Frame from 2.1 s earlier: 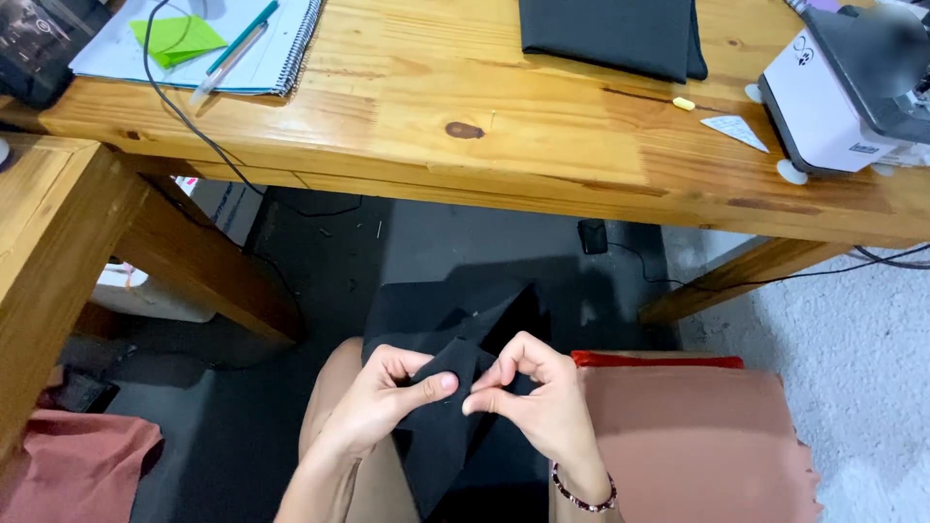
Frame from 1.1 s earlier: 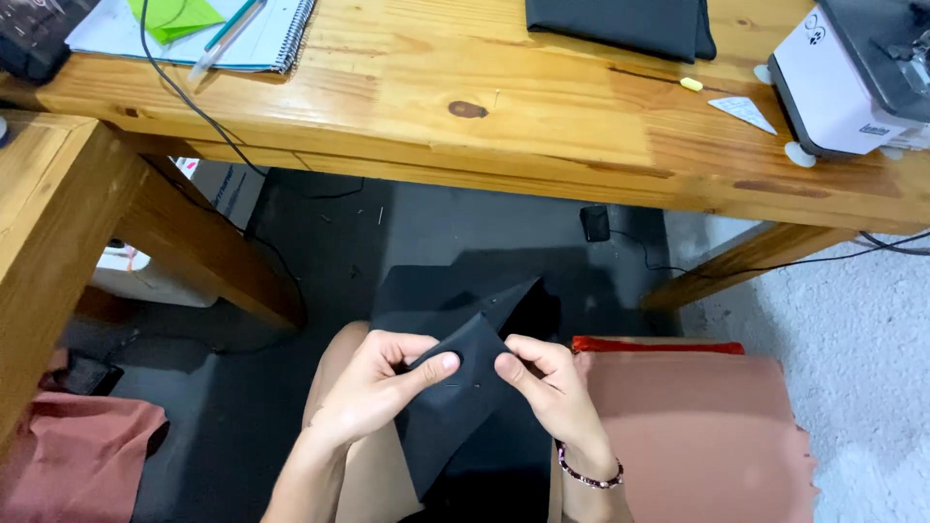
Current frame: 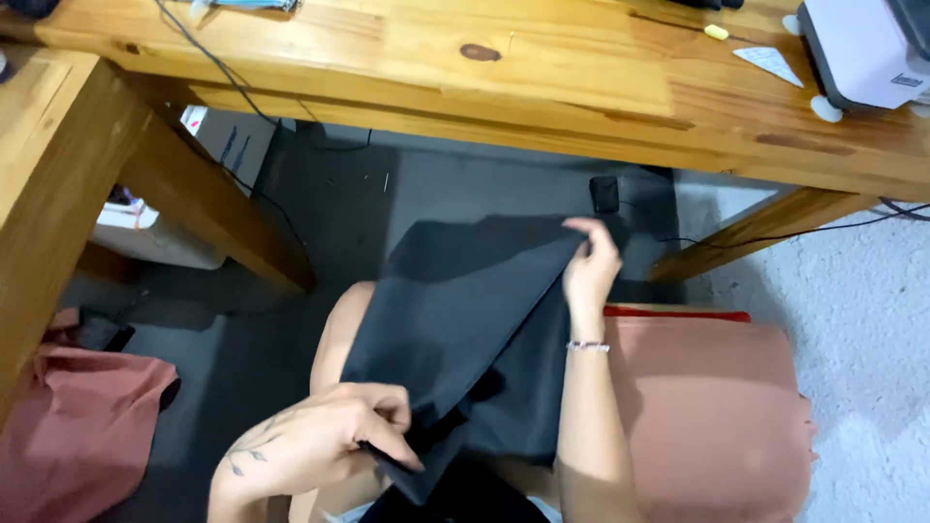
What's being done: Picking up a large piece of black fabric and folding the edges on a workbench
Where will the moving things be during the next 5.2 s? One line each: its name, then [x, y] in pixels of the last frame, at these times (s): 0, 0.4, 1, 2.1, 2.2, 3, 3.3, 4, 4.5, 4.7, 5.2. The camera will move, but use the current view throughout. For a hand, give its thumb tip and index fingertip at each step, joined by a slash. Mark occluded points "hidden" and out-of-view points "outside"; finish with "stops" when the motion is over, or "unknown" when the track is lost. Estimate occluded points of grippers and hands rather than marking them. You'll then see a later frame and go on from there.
large black fabric piece: [462, 341] [445, 326] [384, 371] [393, 346] [390, 354] [404, 346] [409, 325] [436, 289] [410, 288] [411, 289] [427, 295]
left hand: [367, 456]/[421, 467] outside/[400, 462] [356, 303]/[369, 275] [431, 262]/[440, 222] [438, 259]/[447, 216] [454, 292]/[450, 268] [438, 279]/[430, 262] [424, 276]/[447, 258] [407, 245]/[409, 252] [416, 247]/[400, 257] [440, 345]/[424, 284]
right hand: [587, 250]/[567, 223] [558, 201]/[550, 200] [413, 383]/[416, 301] [451, 202]/[453, 197] [453, 203]/[452, 199] [471, 268]/[475, 283] [494, 263]/[490, 266] [529, 260]/[524, 266] [516, 250]/[513, 254] [546, 238]/[535, 240] [565, 250]/[548, 262]

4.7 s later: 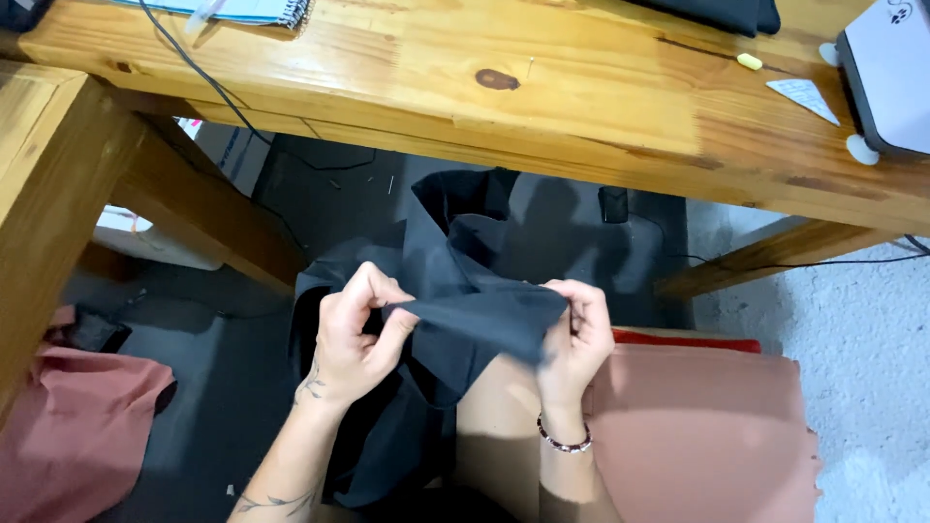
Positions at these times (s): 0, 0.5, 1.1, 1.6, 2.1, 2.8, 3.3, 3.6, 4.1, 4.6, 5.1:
large black fabric piece: [414, 341] [431, 346] [412, 359] [418, 349] [420, 358] [429, 349] [423, 356] [410, 336] [407, 324] [405, 331] [403, 336]
left hand: [421, 300]/[404, 310] [443, 402]/[428, 334] [408, 348]/[403, 321] [401, 321]/[405, 326] [388, 357]/[387, 337] [473, 352]/[464, 330] [445, 424]/[451, 329] [466, 350]/[479, 340] [484, 377]/[484, 356] [488, 381]/[492, 368] [490, 379]/[491, 382]
right hand: [560, 288]/[548, 290] [579, 305]/[561, 313] [505, 321]/[504, 309] [547, 287]/[531, 290] [541, 320]/[524, 335] [521, 356]/[521, 349] [474, 369]/[486, 364] [478, 382]/[489, 375] [500, 370]/[504, 360] [503, 381]/[513, 376] [502, 385]/[531, 396]

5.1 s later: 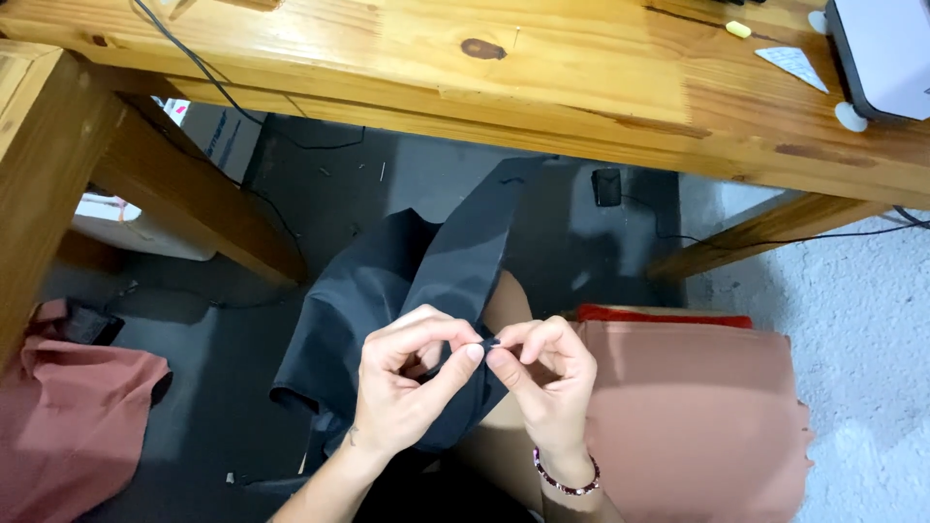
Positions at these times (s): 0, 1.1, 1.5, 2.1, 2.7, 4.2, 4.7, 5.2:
large black fabric piece: [392, 305] [403, 318] [399, 330] [404, 334] [400, 327] [399, 315] [398, 314] [405, 331]
left hand: [479, 344]/[481, 347] [488, 391]/[453, 381] [440, 363]/[427, 366] [427, 353]/[429, 368] [453, 380]/[415, 396] [463, 382]/[453, 385] [462, 379]/[450, 384] [454, 359]/[442, 361]
right hand: [493, 352]/[522, 363] [502, 326]/[497, 324] [474, 358]/[469, 338] [482, 360]/[488, 341] [479, 327]/[474, 324] [479, 318]/[476, 313] [479, 315]/[475, 310] [468, 365]/[469, 332]

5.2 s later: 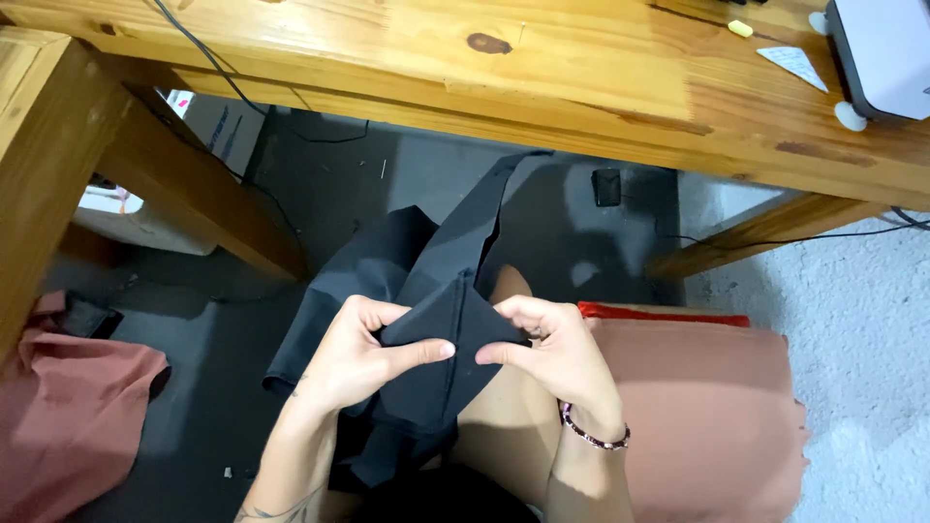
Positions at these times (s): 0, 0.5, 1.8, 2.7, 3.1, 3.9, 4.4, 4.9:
large black fabric piece: [410, 320] [405, 317] [415, 274] [405, 284] [396, 290] stops
small sewing pin: [522, 30] [522, 30] [524, 17] [484, 184] [460, 281] [453, 283] [453, 284] [465, 302]
left hand: [458, 348]/[446, 350] [446, 341]/[439, 343] [463, 333]/[443, 342] [452, 303]/[410, 318] [457, 299]/[421, 316] [454, 294]/[443, 303] [457, 297]/[450, 307] [454, 301]/[441, 323]
right hand: [472, 355]/[473, 322] [486, 334]/[479, 305] [527, 30]/[519, 9] [512, 143]/[495, 147] [480, 293]/[468, 290] [466, 300]/[459, 289] [461, 298]/[461, 291] [479, 301]/[505, 304]

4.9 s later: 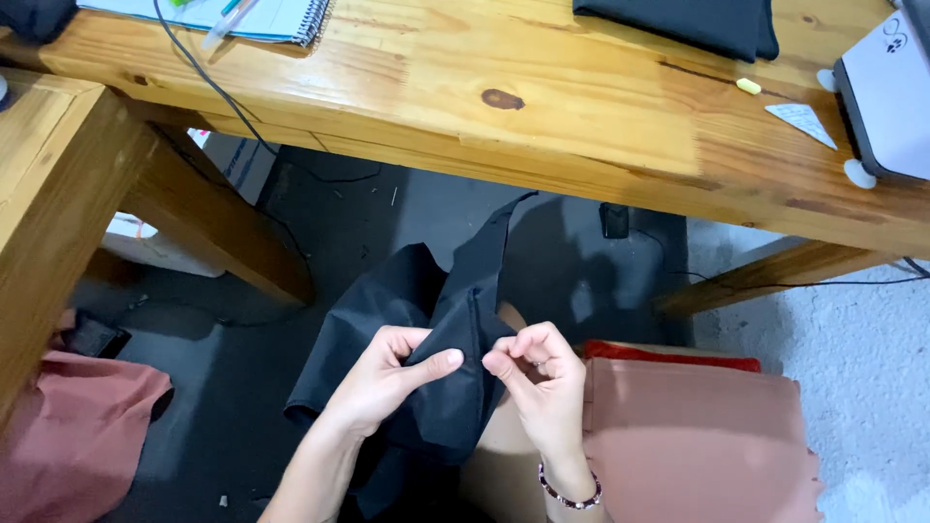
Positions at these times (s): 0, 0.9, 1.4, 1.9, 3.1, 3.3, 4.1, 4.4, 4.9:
large black fabric piece: [404, 341] [413, 336] [422, 351] [414, 360] [410, 352] [411, 352] [398, 367] [403, 392] [384, 406]
small sewing pin: [472, 362] [466, 376] [480, 370] [462, 375] [446, 416] [447, 421] [421, 501] hidden hidden
left hand: [462, 356]/[448, 377] [464, 363]/[478, 366] [449, 350]/[418, 380] [439, 345]/[455, 339] [458, 373]/[457, 370] [455, 381]/[458, 364] [441, 476]/[428, 474] [421, 376]/[442, 366] [460, 352]/[477, 337]
right hand: [486, 354]/[512, 358] [494, 370]/[503, 360] [521, 348]/[519, 359] [524, 342]/[505, 346] [483, 376]/[480, 373] [480, 379]/[482, 384] [528, 308]/[552, 294] [486, 344]/[493, 345] [407, 454]/[402, 452]

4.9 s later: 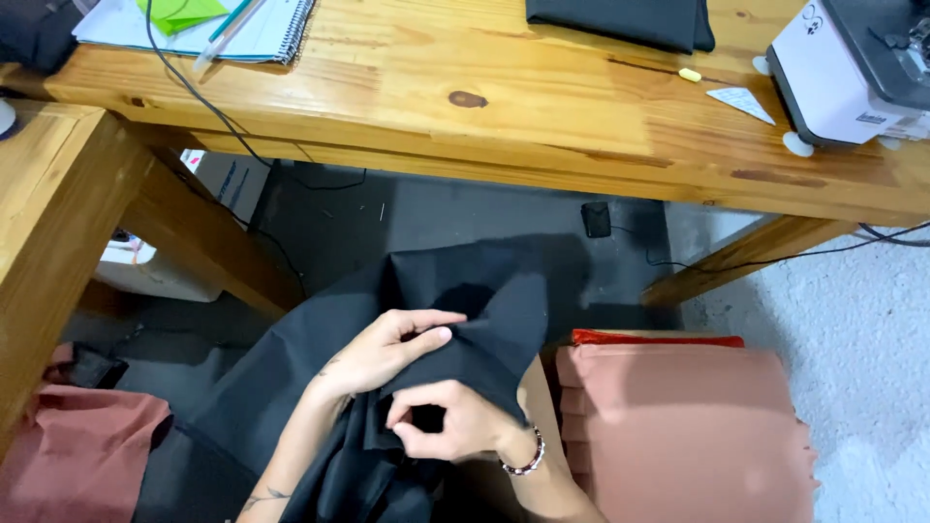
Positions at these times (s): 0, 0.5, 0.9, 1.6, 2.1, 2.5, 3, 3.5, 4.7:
large black fabric piece: [378, 385] [393, 373] [374, 376] [365, 379] [358, 388] [362, 385] [346, 368] [353, 359] [358, 368]
left hand: [446, 330]/[462, 318] [442, 323]/[449, 282] [446, 333]/[446, 313] [376, 335]/[393, 316] [395, 352]/[372, 336] [415, 349]/[424, 296] [434, 324]/[443, 309] [466, 341]/[460, 326] [470, 350]/[466, 341]
right hand: [402, 428]/[397, 426] [495, 328]/[496, 321] [471, 308]/[483, 329] [513, 307]/[504, 309] [529, 303]/[514, 309] [462, 337]/[459, 335] [483, 328]/[481, 325] [489, 332]/[482, 332] [483, 301]/[486, 302]

